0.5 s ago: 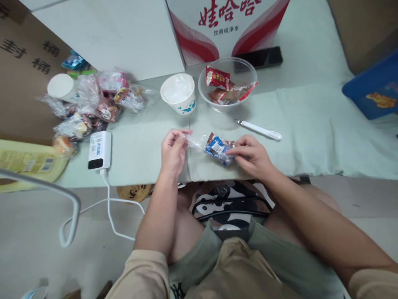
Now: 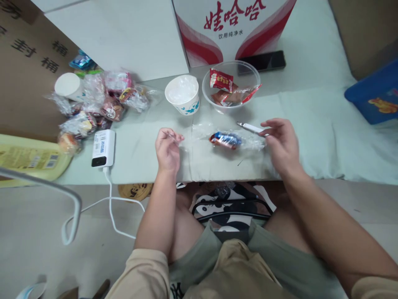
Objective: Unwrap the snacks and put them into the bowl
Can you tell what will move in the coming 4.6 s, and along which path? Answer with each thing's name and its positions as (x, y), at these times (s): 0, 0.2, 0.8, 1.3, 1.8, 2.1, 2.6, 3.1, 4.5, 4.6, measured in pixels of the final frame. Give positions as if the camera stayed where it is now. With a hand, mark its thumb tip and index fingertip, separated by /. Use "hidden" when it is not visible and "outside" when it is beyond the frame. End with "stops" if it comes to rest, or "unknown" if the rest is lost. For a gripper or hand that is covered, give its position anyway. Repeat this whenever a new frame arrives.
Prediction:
clear plastic wrap: (224, 140) (215, 146) (221, 140) (214, 152) (216, 155) (215, 157) (221, 151) (208, 161) stops
blue and brown snack packets: (226, 140) (223, 149) (223, 141) (220, 149) (218, 153) (216, 155) (224, 146) (219, 142) (218, 140) (216, 135)
left hand: (173, 132)/(172, 136) (174, 133)/(174, 136) (197, 142)/(197, 147) (197, 152)/(195, 155) (205, 147)/(204, 150) (202, 143)/(201, 147) (199, 140)/(199, 145) (189, 138)/(190, 144) (199, 138)/(195, 147) (200, 139)/(196, 147)
right hand: (262, 136)/(260, 126) (242, 153)/(244, 133) (264, 135)/(254, 135) (244, 148)/(237, 144) (242, 154)/(233, 142) (238, 152)/(233, 141) (256, 141)/(254, 142) (240, 156)/(231, 147) (226, 155)/(218, 135) (225, 151)/(216, 138)

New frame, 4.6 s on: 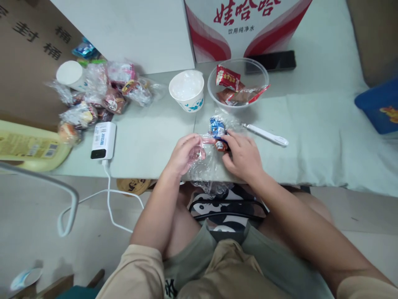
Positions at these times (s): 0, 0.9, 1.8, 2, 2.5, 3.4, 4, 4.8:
clear plastic wrap: (208, 162) (212, 163) (208, 148) (209, 148) (216, 149) (220, 153) (217, 144) (229, 158)
blue and brown snack packets: (219, 135) (286, 87) (243, 76) stops
left hand: (202, 137)/(198, 146) (188, 130)/(189, 136) (172, 122)/(176, 130) (168, 120)/(172, 130) (183, 136)/(185, 140) (199, 160)/(199, 139) (184, 145)/(183, 146) (221, 144)/(232, 143)
right hand: (226, 152)/(219, 138) (283, 107)/(276, 99) (249, 153)/(245, 149) (232, 174)/(230, 155) (236, 158)/(232, 150) (253, 148)/(249, 147) (256, 146)/(255, 148) unknown

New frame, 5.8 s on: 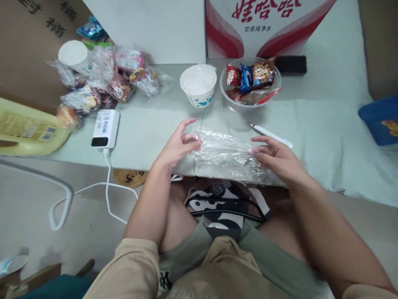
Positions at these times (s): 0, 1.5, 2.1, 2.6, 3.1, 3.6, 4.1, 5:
clear plastic wrap: (227, 154) (214, 152) (213, 152) (212, 152) (216, 157) (229, 171) (225, 157) (236, 149)
left hand: (203, 142)/(196, 121) (189, 125)/(183, 116) (188, 129)/(184, 127) (183, 121)/(182, 121) (193, 136)/(190, 121) (226, 146)/(224, 135) (215, 142)/(209, 133) (231, 145)/(227, 142)
right hand: (253, 155)/(250, 142) (258, 168)/(250, 173) (245, 173)/(246, 178) (244, 172)/(246, 179) (260, 170)/(251, 166) (232, 165)/(232, 166) (235, 154)/(233, 158) (257, 140)/(249, 140)

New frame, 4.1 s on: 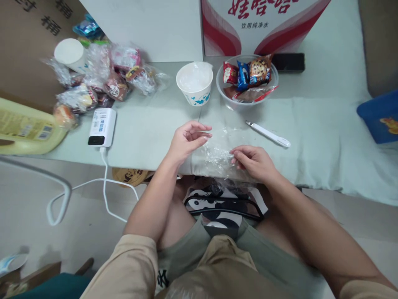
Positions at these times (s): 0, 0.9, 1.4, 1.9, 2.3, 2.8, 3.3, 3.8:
clear plastic wrap: (221, 156) (231, 147) (230, 145) (227, 154) (229, 146) (226, 146) (224, 150) (231, 148)
left hand: (210, 140)/(205, 132) (227, 144)/(223, 141) (225, 145)/(225, 136) (214, 147)/(213, 140) (211, 144)/(217, 139) (207, 149)/(214, 139) (211, 147)/(210, 135) (222, 148)/(212, 120)
right hand: (231, 153)/(229, 156) (253, 139)/(246, 138) (243, 146)/(243, 143) (248, 148)/(244, 148) (256, 149)/(257, 128) (248, 154)/(237, 156) (251, 150)/(251, 134) (241, 147)/(248, 130)

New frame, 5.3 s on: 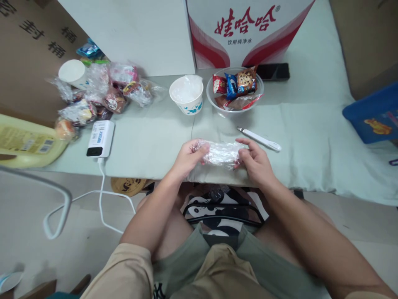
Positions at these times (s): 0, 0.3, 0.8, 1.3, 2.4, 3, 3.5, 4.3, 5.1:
clear plastic wrap: (221, 154) (226, 152) (228, 149) (228, 162) (166, 71) hidden hidden hidden hidden
white paper cup with teal pattern: (187, 95) (187, 95) (187, 95) (187, 95) (187, 95) (191, 94) (201, 38) (361, 85) (361, 85)
left hand: (211, 146)/(209, 148) (216, 149)/(212, 148) (229, 160)/(221, 158) (224, 158)/(223, 152) (178, 76)/(173, 69) (205, 104)/(193, 96) (203, 57)/(196, 51) (292, 130)/(298, 122) (230, 162)/(233, 166)
right hand: (235, 151)/(233, 143) (239, 149)/(244, 145) (231, 156)/(232, 143) (232, 159)/(229, 152) (228, 162)/(223, 153) (225, 165)/(221, 166) (225, 165)/(221, 166) (258, 154)/(255, 155) (298, 108)/(299, 99)

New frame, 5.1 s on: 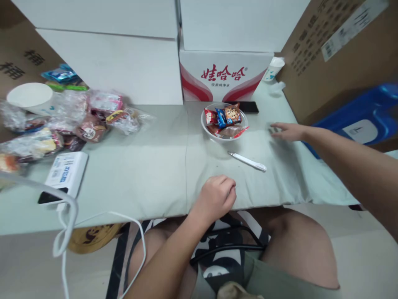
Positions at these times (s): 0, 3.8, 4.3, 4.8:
white paper cup with teal pattern: (34, 100) (34, 100) (6, 90) (171, 134)
left hand: (233, 188)/(235, 191) (227, 215)/(223, 213) unknown
right hand: (272, 134)/(270, 127) (48, 135)/(41, 137) (13, 115)/(23, 117) (178, 145)/(178, 149)

